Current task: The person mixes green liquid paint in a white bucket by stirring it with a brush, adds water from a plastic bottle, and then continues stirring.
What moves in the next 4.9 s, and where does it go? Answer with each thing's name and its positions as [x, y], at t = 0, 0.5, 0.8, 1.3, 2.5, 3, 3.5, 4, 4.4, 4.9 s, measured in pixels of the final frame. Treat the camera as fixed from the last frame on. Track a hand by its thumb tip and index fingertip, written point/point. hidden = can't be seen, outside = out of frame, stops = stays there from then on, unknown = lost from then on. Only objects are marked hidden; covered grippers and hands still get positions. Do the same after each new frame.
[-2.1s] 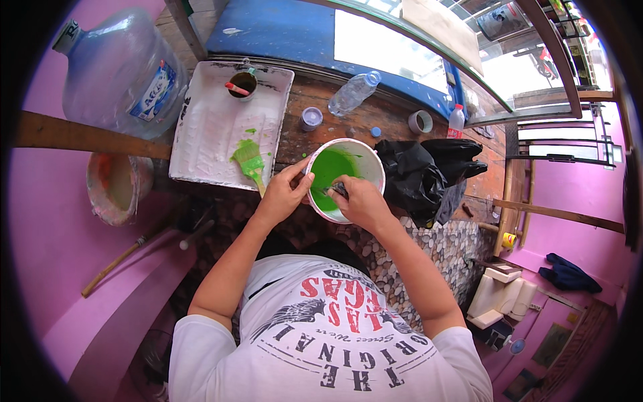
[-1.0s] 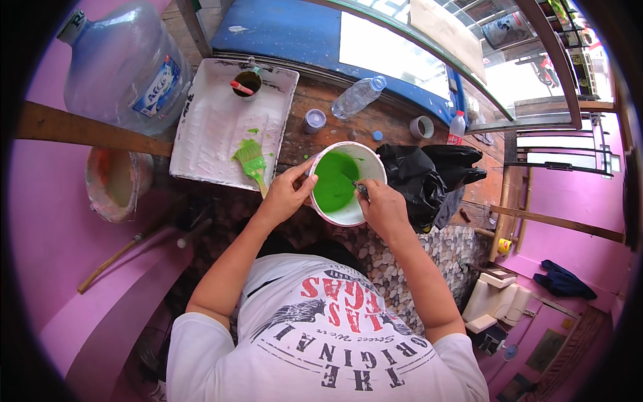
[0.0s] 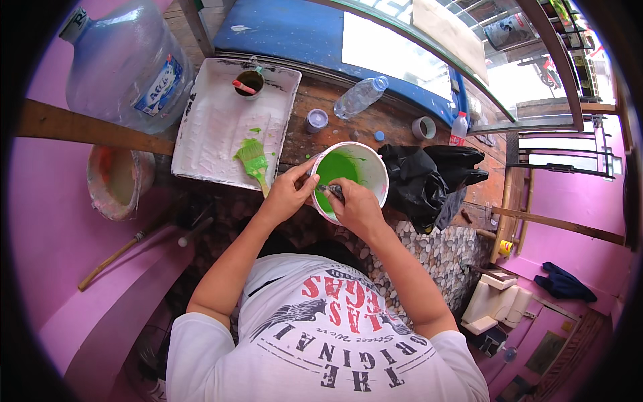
black-handled stirring tool: [330, 188] [339, 174] [355, 185] [327, 195] [349, 174] [347, 174] [332, 180] [356, 178] [337, 193] [335, 181]
right hand: [331, 193]/[338, 186] [336, 179]/[342, 174] [351, 186]/[359, 181] [327, 201]/[331, 191] [347, 181]/[354, 172] [344, 177]/[351, 171] [330, 185]/[336, 177] [352, 183]/[359, 178] [335, 197]/[342, 190] [332, 187]/[338, 180]

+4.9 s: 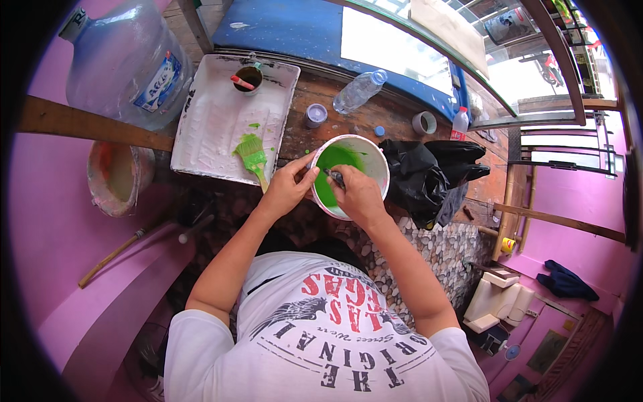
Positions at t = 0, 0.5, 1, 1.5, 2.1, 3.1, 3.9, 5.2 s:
black-handled stirring tool: [334, 176] [341, 166] [352, 188] [346, 167] [331, 178] [352, 186] [357, 175] [339, 185]
left hand: [316, 172]/[315, 155] [317, 171]/[316, 154] [317, 171]/[315, 154] [317, 171]/[316, 154] [317, 170]/[316, 153] [317, 171]/[315, 155] [317, 171]/[316, 154] [362, 108]/[345, 65]
right hand: [331, 182]/[337, 174] [339, 173]/[342, 162] [350, 193]/[360, 190] [343, 172]/[350, 165] [329, 182]/[337, 177] [348, 190]/[357, 186] [353, 180]/[362, 176] [339, 191]/[345, 187]

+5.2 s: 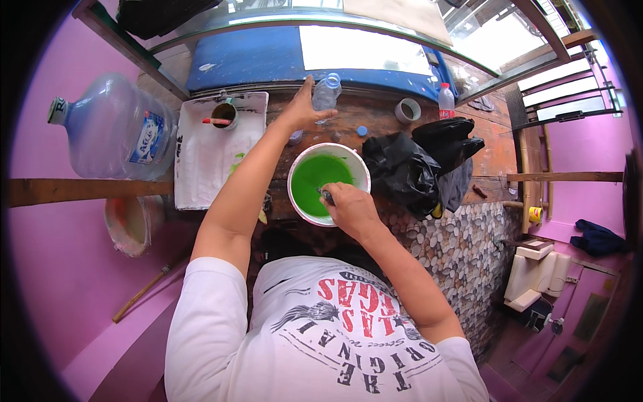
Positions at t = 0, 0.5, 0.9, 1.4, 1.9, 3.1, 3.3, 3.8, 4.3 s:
black-handled stirring tool: [325, 194] [351, 195] [355, 193] [349, 192] [348, 193] [349, 190] [349, 189] [348, 185] [348, 183]
clear plastic water bottle with blue neck: [325, 95] [320, 91] [310, 101] [267, 171] [265, 172] [259, 167] [258, 166] [271, 164] [291, 113]
left hand: [335, 114]/[310, 77] [333, 100]/[318, 73] [306, 122]/[318, 77] [277, 189]/[300, 153] [274, 191]/[294, 162] [270, 189]/[290, 160] [270, 188]/[289, 160] [276, 185]/[298, 154] [300, 136]/[299, 92]
right hand: [325, 200]/[331, 194] [350, 202]/[355, 192] [356, 197]/[364, 190] [352, 196]/[358, 192] [352, 196]/[359, 191] [352, 192]/[359, 189] [352, 191]/[359, 188] [351, 187]/[358, 184] [345, 186]/[353, 182]

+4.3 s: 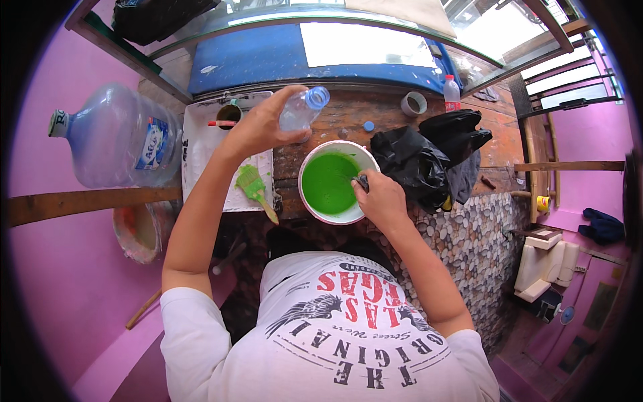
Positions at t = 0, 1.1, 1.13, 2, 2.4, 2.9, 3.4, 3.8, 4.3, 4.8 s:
black-handled stirring tool: [358, 180] [321, 189] [324, 192] [356, 179] [352, 173] [353, 169] [323, 194] [358, 173] [340, 196] [345, 169]
clear plastic water bottle with blue neck: [298, 112] [331, 92] [333, 92] [326, 98] stops
left hand: [309, 135]/[305, 90] [344, 107]/[321, 75] [345, 107]/[321, 75] [310, 167]/[309, 155] stops
right hand: [355, 183]/[363, 178] [321, 195]/[327, 188] [321, 197]/[328, 191] [370, 206]/[361, 181] [366, 200]/[356, 179] [352, 178]/[357, 170] [324, 202]/[325, 191] [353, 179]/[362, 173] [337, 201]/[344, 194] [343, 174]/[348, 165]

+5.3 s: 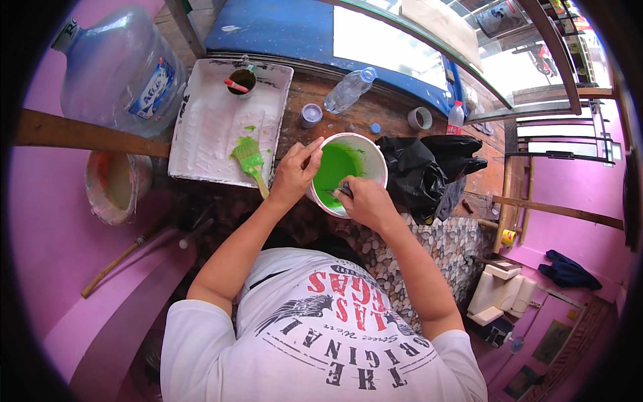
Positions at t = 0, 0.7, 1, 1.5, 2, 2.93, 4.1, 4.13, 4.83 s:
black-handled stirring tool: [341, 188] [342, 165] [329, 187] [338, 169] [350, 170] [345, 188] [366, 186] stops
clear plastic water bottle with blue neck: [349, 90] [349, 90] [349, 90] [349, 90] [349, 90] [356, 84] [306, 111] stops
left hand: [321, 155]/[321, 139] [321, 155]/[321, 140] [321, 155]/[321, 140] [321, 155]/[321, 140] [320, 146]/[318, 132] [365, 99]/[356, 63] [312, 131]/[345, 126] stops
right hand: [338, 193]/[347, 190] [340, 169]/[343, 159] [329, 193]/[334, 185] [337, 176]/[339, 167] [344, 178]/[352, 173] [344, 194]/[349, 188] [368, 189]/[374, 185] stops

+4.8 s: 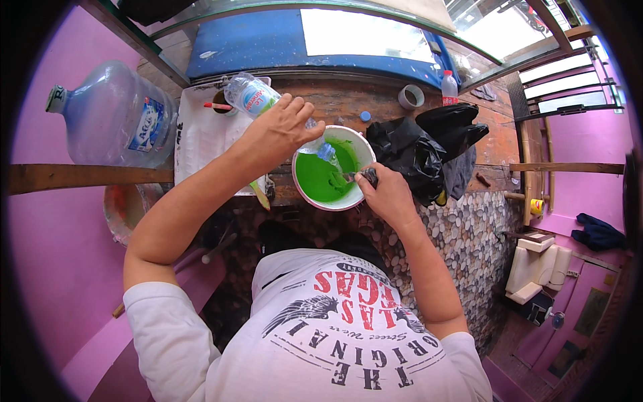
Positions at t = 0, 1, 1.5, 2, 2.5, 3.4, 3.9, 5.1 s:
black-handled stirring tool: [358, 177] [322, 167] [348, 160] [341, 179] [322, 187] [351, 171] [333, 158] [326, 164]
clear plastic water bottle with blue neck: [278, 115] [313, 82] [321, 80] [332, 86] stops
left hand: [293, 134]/[323, 122] [325, 94]/[314, 64] [335, 92]/[311, 60] [341, 101]/[316, 61] [315, 90]/[296, 71] [306, 178]/[301, 161] stops
right hand: [359, 178]/[367, 174] [323, 171]/[326, 165] [345, 166]/[353, 161] [343, 185]/[351, 181] [322, 193]/[325, 184] [349, 177]/[358, 173] [331, 163]/[335, 154] [323, 171]/[326, 160]

